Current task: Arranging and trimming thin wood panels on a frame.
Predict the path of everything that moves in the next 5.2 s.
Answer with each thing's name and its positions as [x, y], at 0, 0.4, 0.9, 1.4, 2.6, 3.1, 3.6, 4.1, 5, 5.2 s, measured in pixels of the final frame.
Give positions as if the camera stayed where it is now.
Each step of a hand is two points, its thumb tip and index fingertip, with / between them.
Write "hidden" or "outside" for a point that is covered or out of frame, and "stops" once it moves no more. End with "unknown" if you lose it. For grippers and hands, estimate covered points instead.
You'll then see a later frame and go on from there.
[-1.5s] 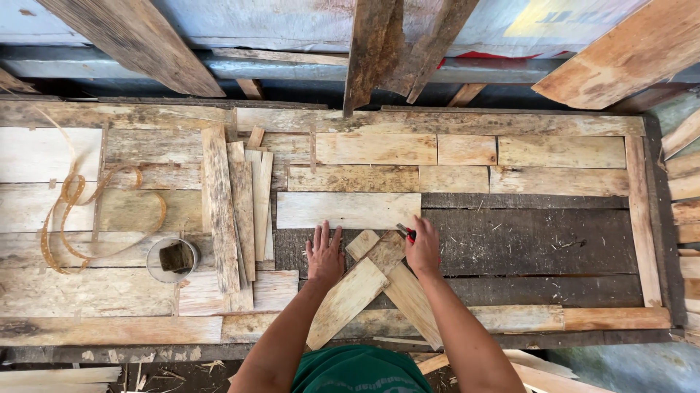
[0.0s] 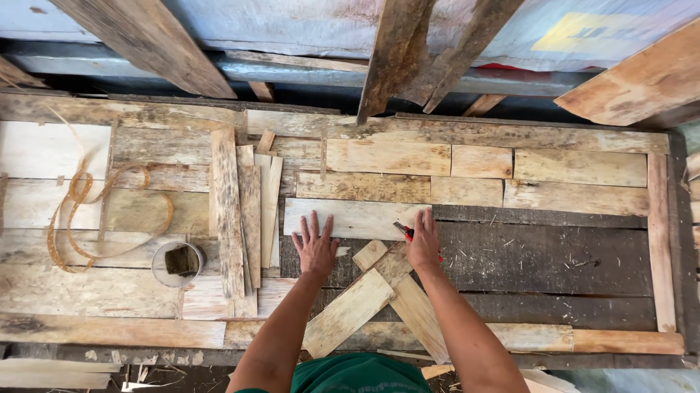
red utility knife: [408, 233] [412, 231] [433, 271] [430, 285] [429, 292] [452, 292] [450, 279] [481, 279] [542, 263] [546, 255]
long tan wood panel: [412, 305] [412, 305] [412, 305] [414, 310] [413, 312] [424, 296] [431, 280] [465, 267] [538, 240] [541, 236]
short cream wood panel: [348, 312] [348, 312] [348, 312] [351, 317] [344, 309] [319, 309] [318, 302] stops
mottled brown wood panel: [392, 265] [392, 265] [392, 265] [392, 265] [394, 286] [388, 305] [391, 300] stops
small jagged wood scrap: [342, 251] [342, 251] [330, 258] stops
left hand: [337, 239]/[331, 214] [333, 241]/[330, 216] [355, 275]/[344, 268] [359, 291]/[348, 284] [349, 287]/[352, 284] [345, 283]/[346, 274] [373, 267]/[371, 260] [402, 249]/[403, 250] [482, 225]/[480, 222] [488, 225]/[483, 222]
right hand: [407, 238]/[421, 210] [411, 237]/[422, 211] [427, 268]/[433, 266] [418, 289]/[429, 285] [420, 294]/[428, 296] [443, 294]/[443, 290] [448, 282]/[449, 271] [479, 281]/[487, 255] [543, 268]/[550, 234] [546, 262]/[554, 229]

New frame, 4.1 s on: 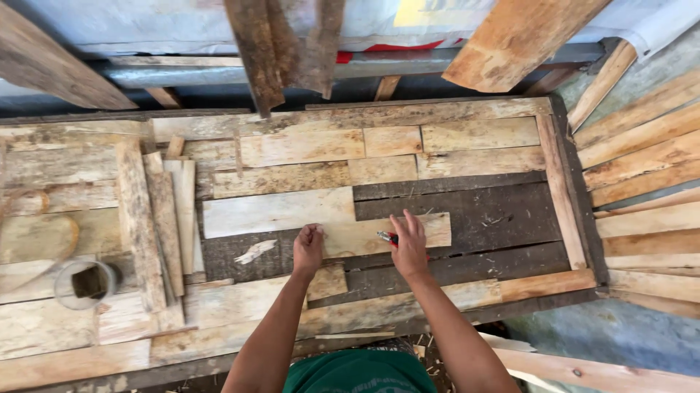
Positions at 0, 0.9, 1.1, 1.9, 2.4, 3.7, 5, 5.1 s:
red utility knife: [393, 240] [452, 218] [455, 211] [473, 201] [479, 198] [488, 197] stops
long tan wood panel: [383, 235] [452, 200] [454, 196] [473, 188] [481, 187] [491, 185] stops
left hand: [320, 228]/[322, 228] [398, 195]/[397, 193] [403, 194]/[400, 193] [424, 190]/[417, 182] [434, 192]/[426, 183] [446, 190]/[438, 179] [438, 194]/[437, 178] [438, 194]/[438, 178]
right hand: [393, 243]/[393, 217] [454, 223]/[452, 191] [458, 218]/[457, 186] [470, 204]/[476, 177] [476, 202]/[483, 176] [485, 200]/[494, 175] stops

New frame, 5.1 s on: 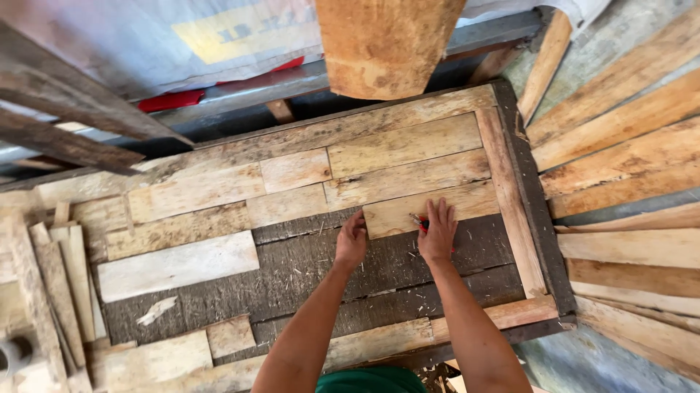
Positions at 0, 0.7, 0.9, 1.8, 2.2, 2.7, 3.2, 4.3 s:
red utility knife: [423, 225] [378, 278] [352, 290] [224, 327] [227, 333] [230, 336] [312, 304] [101, 326]
short cream wood panel: [159, 360] [159, 360] [159, 360] [162, 355] [162, 361] [180, 340] [258, 304] [246, 318]
bunch of long weathered wood strips: [38, 299] [38, 299] [38, 299] [38, 299] [38, 299] [38, 299] [38, 299] [13, 290]
left hand: [359, 230]/[359, 211] [316, 296]/[319, 282] [293, 307]/[295, 294] [181, 374]/[170, 344] [174, 368]/[168, 349] [182, 343]/[182, 333] [194, 321]/[182, 303] [23, 352]/outside
right hand: [420, 228]/[428, 198] [377, 281]/[373, 262] [351, 294]/[344, 278] [214, 336]/[215, 331] [217, 339]/[220, 333] [214, 343]/[224, 344] [296, 303]/[302, 289] [84, 333]/[89, 324]

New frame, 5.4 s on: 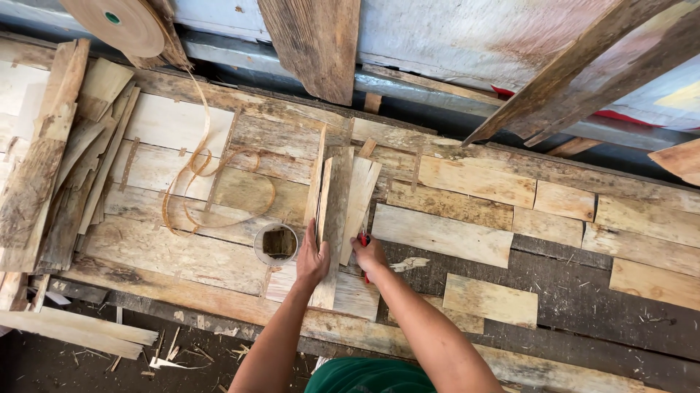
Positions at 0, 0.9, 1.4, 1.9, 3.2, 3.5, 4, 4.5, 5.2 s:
red utility knife: [363, 240] [446, 281] [536, 305] [607, 314] [641, 313] [642, 317] [641, 318] [633, 314] [633, 313]
wide golden wood panel: [359, 210] [401, 262] [464, 275] [536, 282] [576, 270] [576, 271] [569, 267] stops
bunch of long weathered wood strips: [323, 196] [331, 209] stops
left hand: [323, 242]/[309, 218] [370, 224]/[361, 215] [428, 263]/[417, 257] [493, 281]/[486, 274] [546, 291]/[544, 282] [575, 315]/[586, 300] [610, 322]/[621, 298] [619, 326]/[621, 297] [617, 323]/[620, 297]
right hand: [354, 237]/[355, 239] [433, 281]/[432, 273] [519, 296]/[522, 291] [594, 308]/[596, 301] [638, 310]/[636, 304] [636, 311]/[643, 315] [637, 322]/[647, 310] [631, 321]/[643, 304] [632, 319]/[644, 303]

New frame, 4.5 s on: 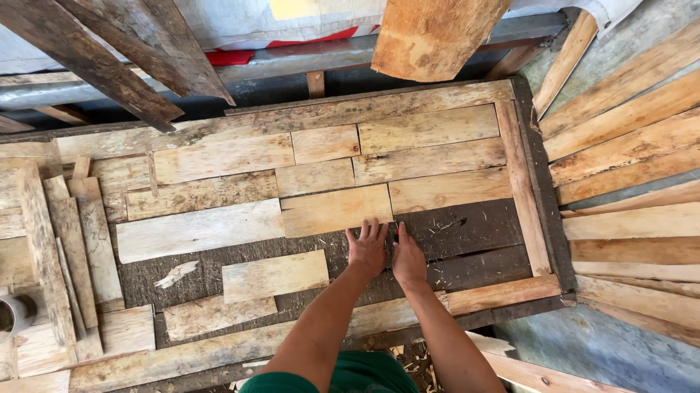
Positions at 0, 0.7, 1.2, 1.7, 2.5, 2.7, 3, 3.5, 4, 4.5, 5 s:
left hand: [387, 253]/[385, 223] [385, 250]/[387, 223] [386, 249]/[385, 222] [323, 259]/[304, 235] [315, 259]/[295, 235] [314, 259]/[295, 235] [312, 257]/[295, 235] [298, 261]/[284, 238] [300, 263]/[295, 240] stops

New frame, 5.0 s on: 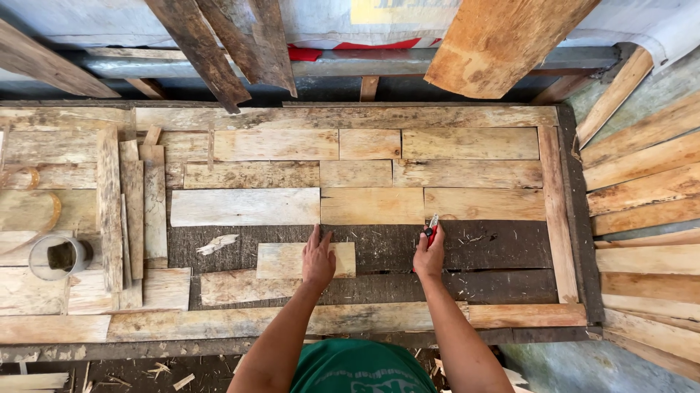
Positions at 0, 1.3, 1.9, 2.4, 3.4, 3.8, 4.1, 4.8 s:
red utility knife: [431, 233] [392, 252] [389, 252] [387, 254] [364, 252] [306, 261] [258, 265] [226, 264]
mottled brown wood panel: [250, 287] [250, 287] [250, 287] [250, 287] [243, 292] [213, 294] stops
small jagged wood scrap: [218, 245] [218, 245] [218, 245] [218, 245] [218, 245] [215, 244] [224, 241] [214, 277]
left hand: [329, 252]/[327, 230] [326, 269]/[324, 245] [313, 271]/[323, 248] [308, 275]/[316, 251] [265, 278]/[265, 267] [212, 267]/[209, 252] [203, 253]/[201, 237] [201, 282]/[206, 277]
right hand: [423, 233]/[437, 220] [390, 260]/[396, 241] [383, 258]/[393, 243] [381, 261]/[391, 245] [363, 261]/[371, 242] [296, 264]/[307, 246] [248, 268]/[260, 255] [213, 270]/[218, 265]

